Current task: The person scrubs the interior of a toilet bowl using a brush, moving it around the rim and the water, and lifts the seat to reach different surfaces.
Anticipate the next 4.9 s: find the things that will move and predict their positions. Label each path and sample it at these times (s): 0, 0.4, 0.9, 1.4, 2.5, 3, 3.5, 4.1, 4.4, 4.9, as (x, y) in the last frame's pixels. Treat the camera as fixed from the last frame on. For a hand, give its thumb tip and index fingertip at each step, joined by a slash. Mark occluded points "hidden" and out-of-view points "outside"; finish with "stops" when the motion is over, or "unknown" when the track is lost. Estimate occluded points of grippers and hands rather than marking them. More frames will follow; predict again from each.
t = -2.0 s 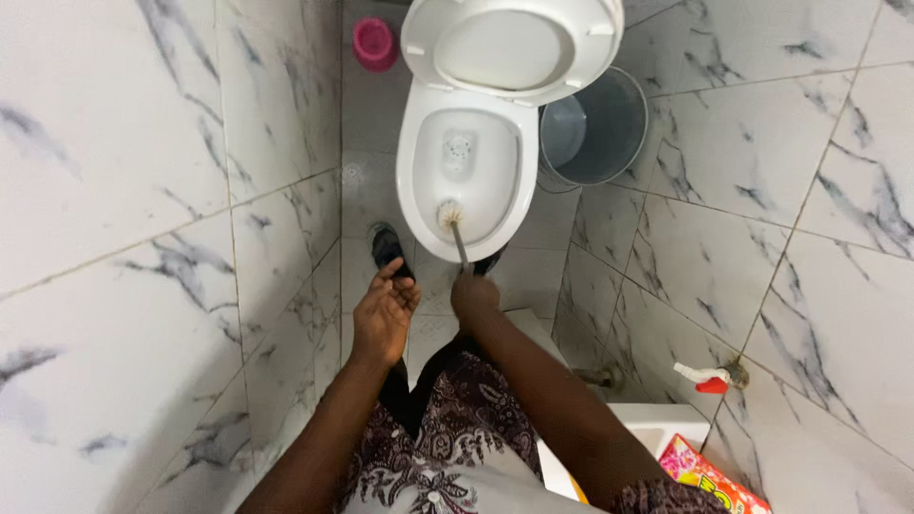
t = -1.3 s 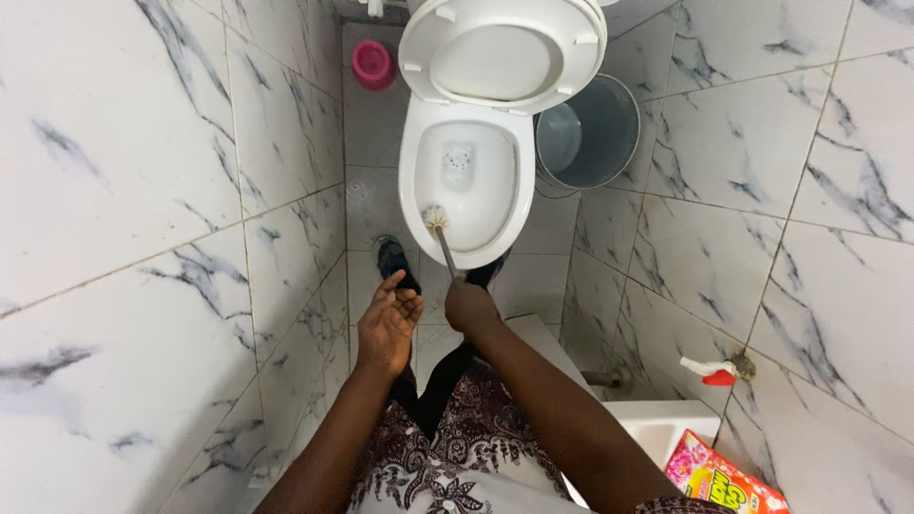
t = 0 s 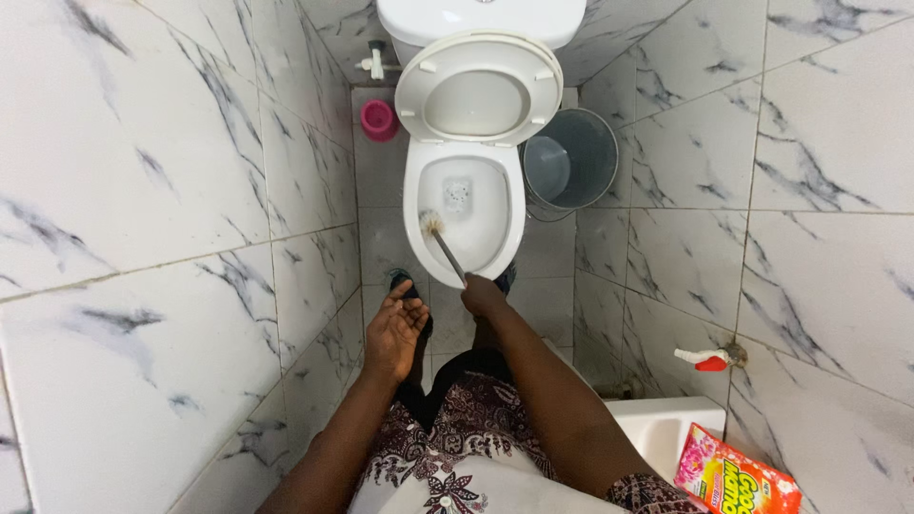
toilet brush with white bristles and metal handle: (444, 248) (441, 223) (481, 188) (459, 246) (473, 267) (484, 264) (490, 250) (505, 241) (510, 243) (535, 266)
white toilet seat ring: (478, 93) (478, 93) (478, 93) (478, 93) (478, 93) (478, 93) (478, 93) (470, 111) (474, 114) (478, 160)
left hand: (399, 302)/(409, 286) (392, 301)/(403, 286) (371, 293)/(381, 278) (385, 283)/(395, 268) (367, 270)/(381, 255) (401, 238)/(403, 239) (427, 176)/(430, 176) (475, 108)/(448, 66) (469, 106)/(453, 85) (461, 186)/(455, 179)
right hand: (466, 289)/(467, 291) (453, 265)/(453, 265) (487, 204)/(482, 208) (487, 273)/(491, 274) (494, 332)/(493, 342) (499, 335)/(488, 335) (512, 308)/(499, 312) (528, 299)/(514, 305) (532, 300)/(516, 303) (539, 320)/(523, 319)

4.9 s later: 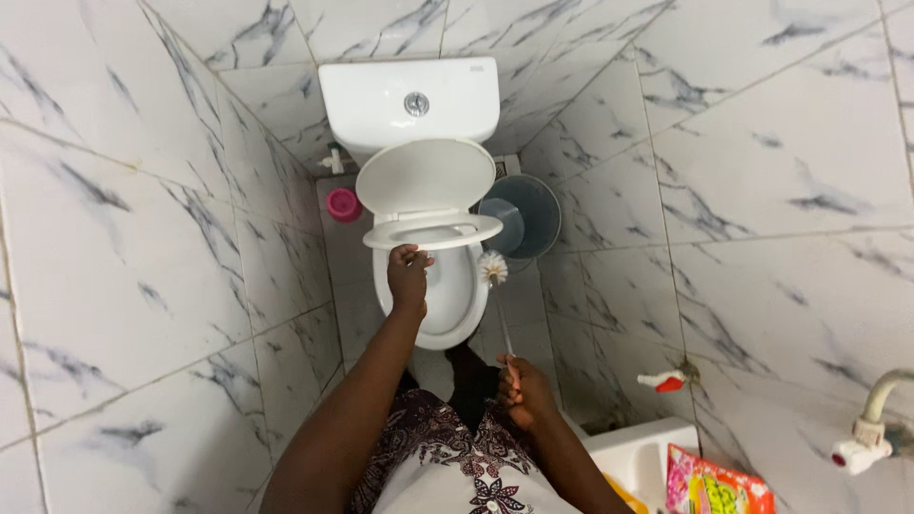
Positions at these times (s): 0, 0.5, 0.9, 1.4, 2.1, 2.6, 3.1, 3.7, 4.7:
toilet brush with white bristles and metal handle: (501, 310) (513, 355) (504, 356) (486, 361) (445, 360) (428, 359) (459, 363) (482, 369) (463, 374)
white toilet seat ring: (433, 231) (428, 269) (423, 280) (423, 274) (430, 270) stops
left hand: (423, 253)/(417, 248) (424, 324)/(416, 323) (416, 337)/(410, 342) (410, 327)/(411, 328) (399, 335)/(397, 340) (377, 366)/(378, 362) (375, 393)/(376, 385) (384, 403)/(385, 394) (373, 405)/(387, 393)
right hand: (512, 358)/(500, 359) (513, 415)/(501, 413) (502, 420)/(496, 417) (491, 423)/(487, 421) (467, 414)/(467, 410) (459, 412)/(453, 386) (490, 414)/(482, 386) (510, 428)/(503, 397) (482, 430)/(480, 402)

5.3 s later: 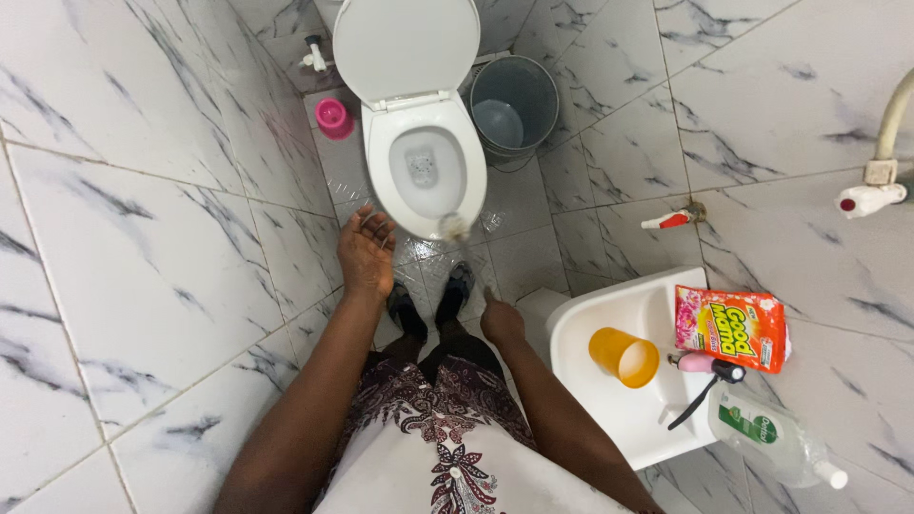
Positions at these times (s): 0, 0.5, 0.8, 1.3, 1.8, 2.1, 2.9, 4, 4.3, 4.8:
toilet brush with white bristles and metal handle: (470, 260) (451, 265) (452, 261) (487, 244) (494, 204) (481, 172) (438, 129) (399, 158) stops
left hand: (356, 216)/(370, 211) (341, 224)/(359, 215) (336, 226)/(353, 218) (337, 237)/(351, 230) (337, 244)/(351, 234) (326, 237)/(339, 226) (314, 223)/(329, 211) (307, 253)/(314, 234) stops
right hand: (492, 314)/(489, 288) (482, 323)/(475, 295) (473, 323)/(474, 291) (512, 299)/(508, 273) (512, 256)/(511, 229) (503, 226)/(502, 198) (457, 178)/(458, 151) (458, 171)/(438, 158) stops

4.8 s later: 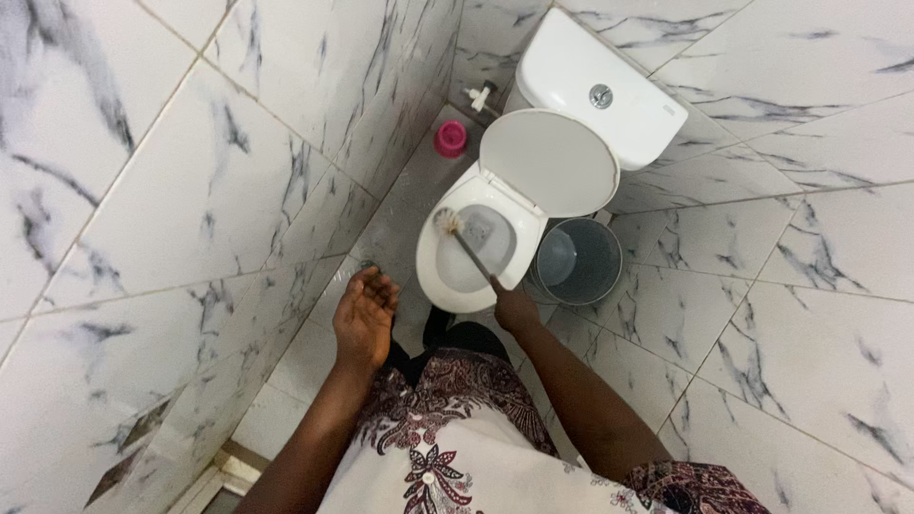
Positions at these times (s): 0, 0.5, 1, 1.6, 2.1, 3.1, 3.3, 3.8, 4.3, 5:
toilet brush with white bristles and metal handle: (468, 251) (471, 236) (488, 238) (499, 232) (492, 229) (470, 245) (488, 246) (471, 249) (464, 256) (526, 269)
right hand: (504, 307)/(494, 275) (505, 290)/(493, 262) (502, 290)/(503, 268) (514, 282)/(518, 262) (514, 281)/(517, 251) (506, 288)/(506, 266) (512, 294)/(509, 272) (503, 293)/(500, 271) (500, 297)/(495, 275) (530, 313)/(537, 293)

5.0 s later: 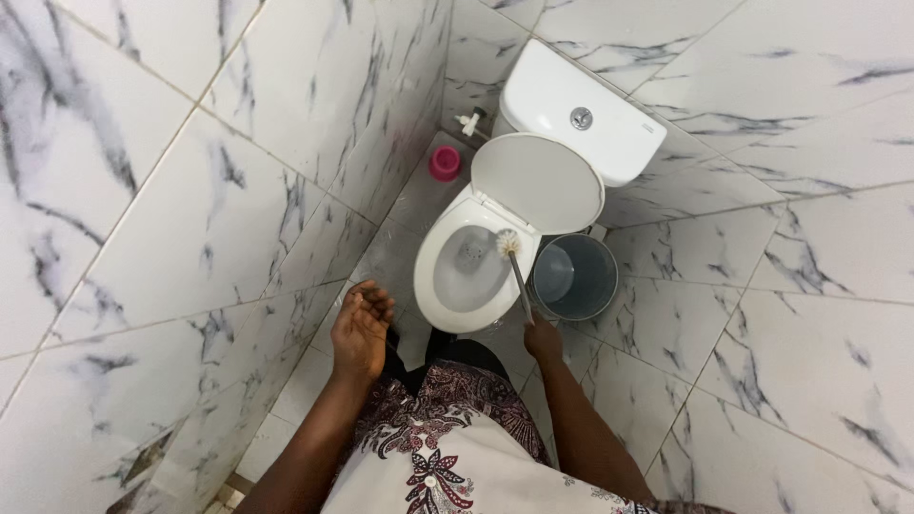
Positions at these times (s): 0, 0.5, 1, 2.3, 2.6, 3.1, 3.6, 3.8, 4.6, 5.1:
toilet brush with white bristles and metal handle: (518, 277) (504, 270) (482, 264) (469, 268) (469, 275) (457, 295) (455, 290) (460, 329) (452, 314) (464, 275)
left hand: (356, 295)/(372, 284) (396, 264)/(409, 258) (422, 223)/(437, 222) (397, 240)/(411, 237) (393, 244)/(407, 241) (396, 248)/(412, 244) stops
right hand: (524, 320)/(531, 300) (500, 311)/(511, 302) (483, 311)/(491, 299) (482, 319)/(485, 298) (479, 326)/(484, 307) (475, 344)/(477, 324) (467, 334)/(472, 317) (477, 378)/(480, 359) (467, 366)/(471, 346) (472, 329)/(476, 312)

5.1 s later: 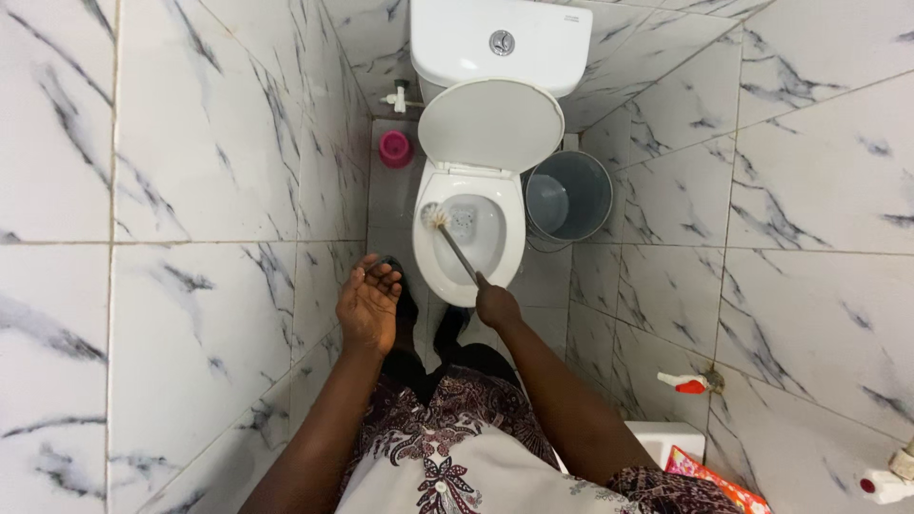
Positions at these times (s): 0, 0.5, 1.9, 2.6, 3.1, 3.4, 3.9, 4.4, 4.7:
toilet brush with white bristles and metal handle: (454, 247) (521, 229) (515, 303) (492, 329) (442, 341) (458, 330) (500, 335) (507, 329) (517, 316)
left hand: (358, 268)/(374, 259) (365, 264)/(380, 255) (381, 284)/(396, 274) (382, 297)/(397, 288) (375, 311)/(391, 300) (377, 315)/(394, 304) (390, 307)/(404, 298) (394, 293)/(411, 283) (394, 287)/(410, 278)
right hand: (483, 295)/(481, 276) (524, 278)/(528, 264) (534, 353)/(534, 334) (507, 381)/(509, 360) (458, 390)/(461, 370) (468, 381)/(471, 362) (503, 388)/(509, 372) (510, 381)/(517, 365) (516, 364)/(525, 347)

